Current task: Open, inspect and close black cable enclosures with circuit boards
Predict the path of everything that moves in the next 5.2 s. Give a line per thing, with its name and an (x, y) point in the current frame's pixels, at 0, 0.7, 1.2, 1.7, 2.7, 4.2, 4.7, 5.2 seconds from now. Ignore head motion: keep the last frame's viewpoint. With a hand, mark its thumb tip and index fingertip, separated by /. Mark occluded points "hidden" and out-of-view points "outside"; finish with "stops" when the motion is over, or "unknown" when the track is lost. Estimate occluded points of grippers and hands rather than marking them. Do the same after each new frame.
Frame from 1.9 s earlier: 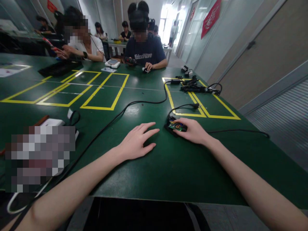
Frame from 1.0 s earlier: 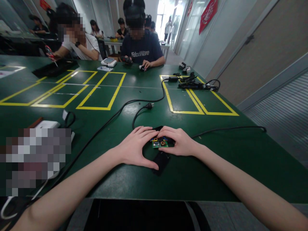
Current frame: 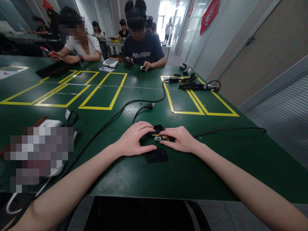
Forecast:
green circuit board with black power cable: (161, 137) (157, 140) (156, 140) (155, 137) (154, 134) (155, 140) stops
left hand: (156, 148)/(157, 134) (152, 144)/(153, 137) (151, 144)/(153, 137) (151, 142)/(152, 135) (145, 133)/(149, 131) (145, 139)/(143, 143) (145, 140)/(144, 144) (149, 143)/(145, 145)
right hand: (159, 142)/(158, 137) (163, 141)/(161, 137) (162, 140)/(160, 138) (162, 162)/(162, 147) (165, 135)/(167, 136) (164, 138)/(168, 142) (165, 134)/(174, 141) (165, 135)/(172, 139)

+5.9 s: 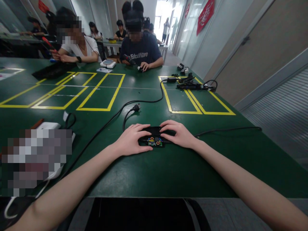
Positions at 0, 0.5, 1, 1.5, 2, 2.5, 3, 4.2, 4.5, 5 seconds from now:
black plastic enclosure lid: (153, 131) (155, 132) (156, 133) (155, 135) (155, 134) (155, 134) (155, 134) (156, 134) (156, 140) (156, 139)
left hand: (151, 150)/(152, 136) (151, 149)/(156, 128) (150, 148)/(157, 126) (150, 149)/(157, 126) (149, 148)/(157, 126) (150, 149)/(158, 127) (149, 148)/(157, 126) (150, 149)/(158, 127) (150, 148)/(157, 133) (151, 146)/(153, 136)
right hand: (161, 134)/(160, 134) (162, 136)/(159, 129) (162, 137)/(160, 130) (162, 136)/(163, 136) (163, 133)/(169, 135) (163, 132)/(169, 136) (162, 132)/(169, 136) (163, 135)/(165, 134) (164, 135)/(162, 135) (160, 146)/(155, 137)

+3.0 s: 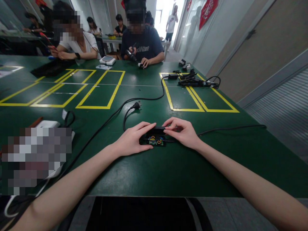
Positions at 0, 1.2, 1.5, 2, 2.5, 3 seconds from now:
black plastic enclosure lid: (156, 132) (156, 133) (156, 139) (157, 137) (157, 139) (157, 141)
left hand: (150, 147)/(158, 124) (150, 147)/(159, 125) (151, 146)/(157, 131) (152, 144)/(154, 135) (154, 145)/(151, 141) (156, 148)/(152, 144)
right hand: (163, 131)/(170, 134) (164, 133)/(166, 132) (165, 133)/(163, 133) (161, 144)/(155, 135) (158, 145)/(153, 137) (157, 147)/(158, 142)

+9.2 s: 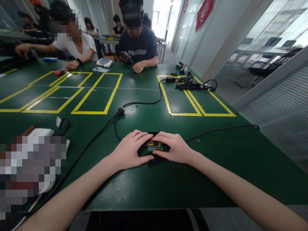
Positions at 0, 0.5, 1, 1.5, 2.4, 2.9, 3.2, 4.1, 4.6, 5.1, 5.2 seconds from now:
green circuit board with black power cable: (154, 146) (154, 146) (151, 140) (153, 142) (152, 150) (153, 145) stops
left hand: (151, 157)/(153, 136) (143, 147)/(146, 142) (142, 140)/(144, 139) (140, 141)/(143, 143) (140, 149)/(143, 148) (141, 145)/(144, 145) (142, 144)/(144, 147) (145, 151)/(151, 137) (146, 151)/(152, 140) stops
right hand: (153, 151)/(151, 142) (156, 153)/(152, 141) (158, 143)/(154, 134) (164, 142)/(164, 142) (163, 151)/(167, 153) (163, 143)/(163, 144) (164, 142)/(165, 146) (161, 140)/(157, 138) (162, 139)/(158, 137) (162, 139)/(156, 131) (162, 139)/(156, 131)

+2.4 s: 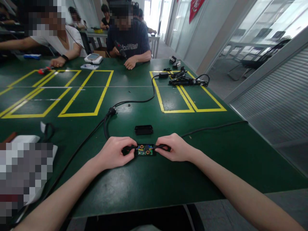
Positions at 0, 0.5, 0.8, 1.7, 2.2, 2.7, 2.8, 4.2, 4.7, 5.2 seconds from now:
black plastic enclosure base: (145, 153) (145, 153) (145, 153) (145, 153) (145, 153) (145, 153) (145, 153) (145, 153) (145, 150) (147, 146)
black plastic enclosure lid: (144, 130) (144, 130) (144, 130) (144, 134) (145, 135) (146, 135) (145, 135) (146, 136) (145, 144) (148, 142)
left hand: (133, 150)/(136, 149) (134, 145)/(137, 146) (134, 145)/(137, 147) (139, 151)/(144, 137) (139, 151)/(145, 140) (139, 150)/(145, 140) (139, 150)/(146, 138) (139, 150)/(145, 127) (139, 150)/(147, 134) (142, 144)/(145, 138)
right hand: (157, 150)/(160, 151) (156, 142)/(156, 143) (157, 141)/(158, 145) (154, 139)/(150, 137) (154, 138)/(151, 137) (155, 138)/(149, 131) (155, 138)/(149, 131) (155, 138)/(149, 132) (154, 143)/(150, 142) (151, 145)/(147, 140)

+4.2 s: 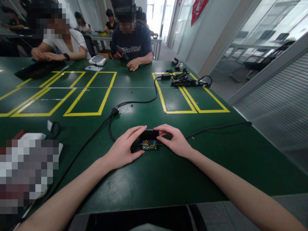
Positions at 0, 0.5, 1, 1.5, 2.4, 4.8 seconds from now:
green circuit board with black power cable: (150, 145) hidden hidden hidden hidden (212, 107)
black plastic enclosure base: (150, 148) (150, 148) (151, 144) (149, 146) (149, 145) (211, 111)
black plastic enclosure lid: (150, 135) (149, 143) (151, 140) (149, 143) (148, 141) (208, 106)
left hand: (141, 150)/(148, 126) (142, 149)/(150, 133) (144, 144)/(147, 138) (147, 148)/(147, 143) (147, 148)/(146, 141) (146, 151)/(153, 139)
right hand: (158, 138)/(152, 132) (156, 143)/(153, 142) (154, 145)/(150, 140) (153, 148)/(150, 143) (152, 149)/(149, 139) (213, 105)/(215, 110)

